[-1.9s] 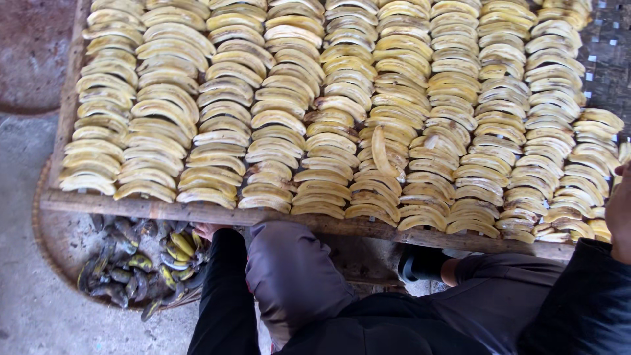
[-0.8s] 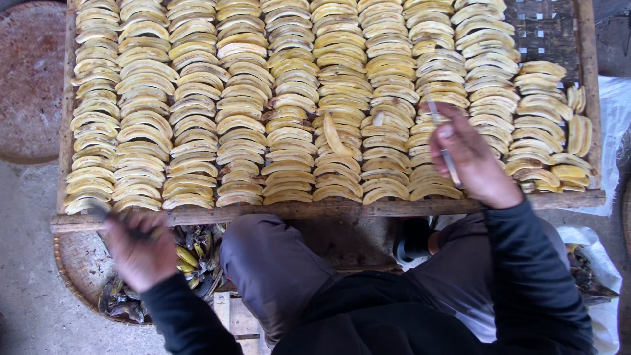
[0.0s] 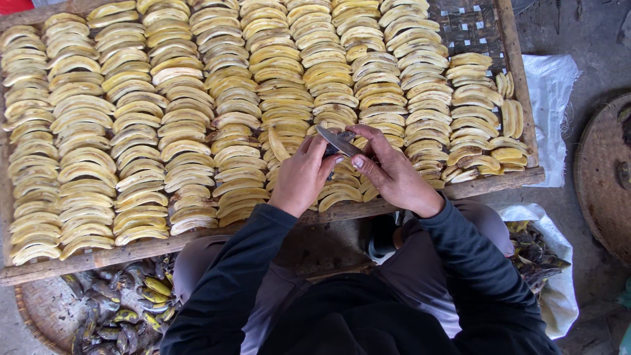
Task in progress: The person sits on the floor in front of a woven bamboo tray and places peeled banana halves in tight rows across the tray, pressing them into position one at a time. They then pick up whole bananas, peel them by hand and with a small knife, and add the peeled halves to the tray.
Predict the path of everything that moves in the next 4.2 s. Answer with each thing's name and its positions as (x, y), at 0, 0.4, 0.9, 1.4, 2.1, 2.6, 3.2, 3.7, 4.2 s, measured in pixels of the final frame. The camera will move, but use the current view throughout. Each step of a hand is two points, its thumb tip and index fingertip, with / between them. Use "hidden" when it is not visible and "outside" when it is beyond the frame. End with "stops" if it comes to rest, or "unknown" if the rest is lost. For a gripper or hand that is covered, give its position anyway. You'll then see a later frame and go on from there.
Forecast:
small knife: (341, 144) (334, 135) (359, 146) (387, 138) (562, 274) (364, 135) (368, 148) (361, 151) (431, 112)
small banana: (337, 141) (340, 141) (341, 148) (295, 121) (320, 140) (337, 138) (349, 148) (339, 140) (315, 122)
left hand: (338, 157)/(330, 133) (334, 156)/(334, 137) (340, 154)/(340, 133) (292, 126)/(283, 108) (319, 139)/(315, 124) (335, 145)/(326, 126) (355, 162)/(348, 141) (340, 149)/(330, 128) (325, 137)/(307, 108)
right hand: (354, 161)/(352, 129) (346, 154)/(350, 134) (362, 141)/(356, 139) (393, 126)/(376, 129) (577, 260)/(557, 268) (377, 153)/(371, 124) (356, 160)/(361, 138) (359, 161)/(367, 147) (410, 134)/(408, 119)

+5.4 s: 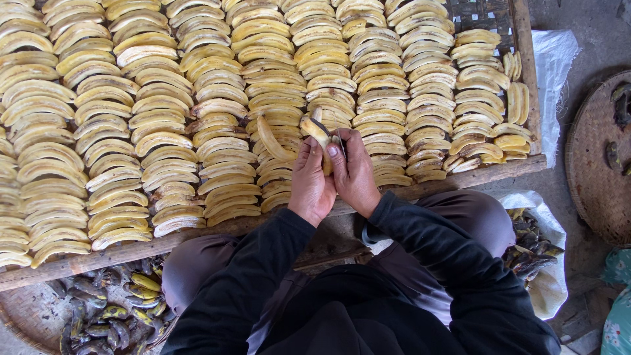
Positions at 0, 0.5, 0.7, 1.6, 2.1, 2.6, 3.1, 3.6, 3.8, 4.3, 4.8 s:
small knife: (340, 146) (360, 128) (352, 124) (494, 212) (548, 246) (324, 183) (309, 176) (303, 154) (306, 149) (309, 126) (473, 60)
small banana: (320, 138) (324, 143) (333, 145) (344, 132) (305, 142) (292, 144) (297, 147) (313, 155) (321, 163) (316, 153) (296, 135)
dark banana peel: hidden (338, 157) (361, 155) (482, 145) hidden hidden hidden hidden hidden hidden hidden
left hand: (313, 144)/(320, 136) (318, 139)/(317, 128) (328, 141)/(329, 131) (345, 149)/(343, 116) (283, 112)/(298, 98) (264, 117)/(277, 110) (269, 121)/(282, 117) (294, 126)/(309, 127) (304, 130)/(320, 132) (294, 127)/(311, 122) (139, 148)/(133, 112)
right hand: (330, 146)/(336, 135) (344, 138)/(339, 135) (342, 135)/(341, 131) (517, 133)/(509, 129) (536, 236)/(542, 251) (342, 198)/(333, 169) (321, 190)/(317, 161) (327, 172)/(324, 146) (330, 166)/(329, 144) (335, 150)/(310, 125) (474, 84)/(484, 50)

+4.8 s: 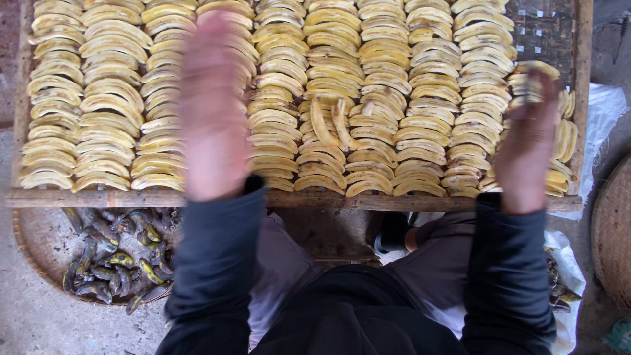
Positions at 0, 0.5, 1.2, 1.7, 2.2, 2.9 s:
small knife: (527, 91) (583, 191) (569, 200) (549, 198) (560, 166) (580, 108)
left hand: (201, 101)/(202, 68) (151, 221)/(152, 221) (169, 217)/(169, 220) (170, 215)/(169, 220) (165, 217)/(162, 224) (142, 226)/(139, 235)
right hand: (523, 114)/(542, 82) (600, 156)/(599, 148) (600, 149)/(587, 145) (594, 143)/(569, 154) (584, 142)/(606, 119) (566, 136)/(591, 118)

